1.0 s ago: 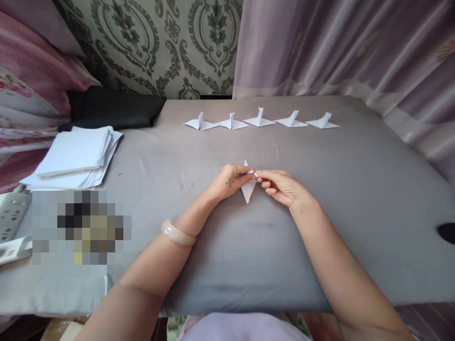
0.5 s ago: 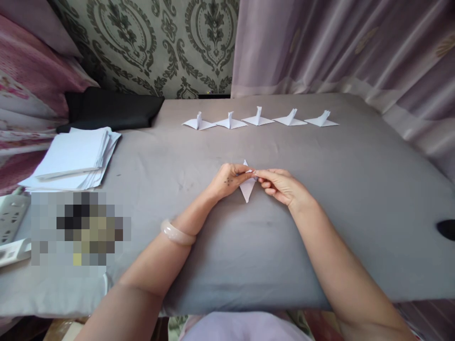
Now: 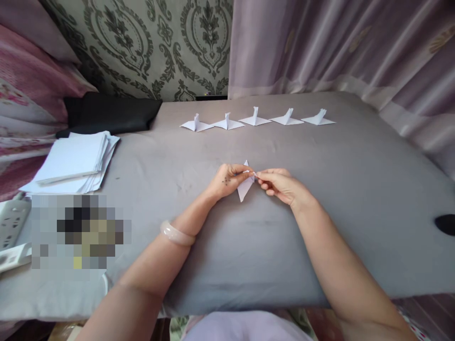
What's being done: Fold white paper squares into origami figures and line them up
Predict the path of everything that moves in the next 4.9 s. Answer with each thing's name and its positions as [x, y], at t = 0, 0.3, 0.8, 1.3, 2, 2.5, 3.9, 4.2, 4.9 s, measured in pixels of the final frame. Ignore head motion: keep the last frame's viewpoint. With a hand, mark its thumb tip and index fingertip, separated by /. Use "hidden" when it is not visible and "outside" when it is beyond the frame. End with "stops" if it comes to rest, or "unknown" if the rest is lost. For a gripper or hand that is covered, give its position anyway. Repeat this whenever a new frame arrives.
white origami figure: [245, 185] [244, 181] [243, 182] [254, 172] [246, 165] [246, 166] [248, 165] [250, 166] [253, 164]
left hand: [254, 174]/[255, 177] [253, 171]/[254, 173] [253, 170]/[255, 174] [243, 172]/[240, 174] [226, 162]/[230, 158] [230, 168]/[233, 169] unknown
right hand: [255, 177]/[259, 179] [257, 175]/[256, 167] [255, 173]/[252, 176] [266, 160]/[257, 155] [261, 173]/[250, 166] [262, 173]/[252, 164] [249, 170]/[248, 175] stops

